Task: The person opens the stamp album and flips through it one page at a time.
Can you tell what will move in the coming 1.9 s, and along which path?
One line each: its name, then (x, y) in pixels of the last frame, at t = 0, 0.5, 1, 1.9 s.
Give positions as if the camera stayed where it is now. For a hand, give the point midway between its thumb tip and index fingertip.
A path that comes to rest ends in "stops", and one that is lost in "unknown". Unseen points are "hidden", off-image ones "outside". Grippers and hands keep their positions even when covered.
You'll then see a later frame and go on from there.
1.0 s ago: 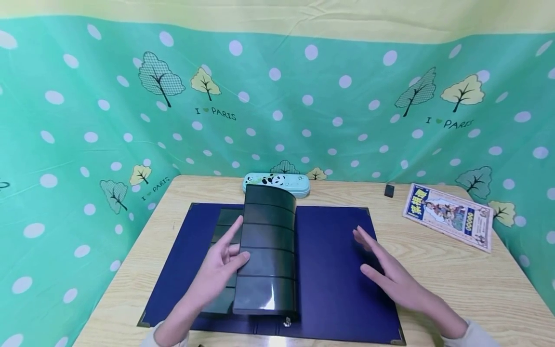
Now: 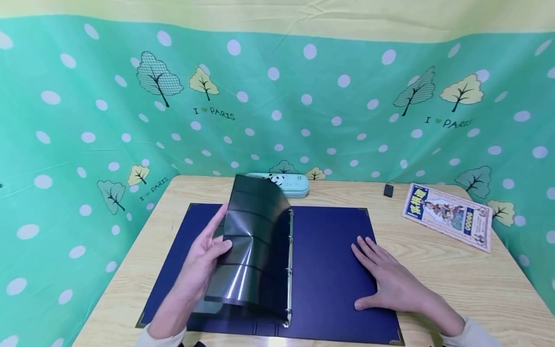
black glossy stamp album page: (248, 249) (243, 253) (239, 257) (242, 261)
left hand: (226, 224) (209, 225) (198, 233) (199, 245)

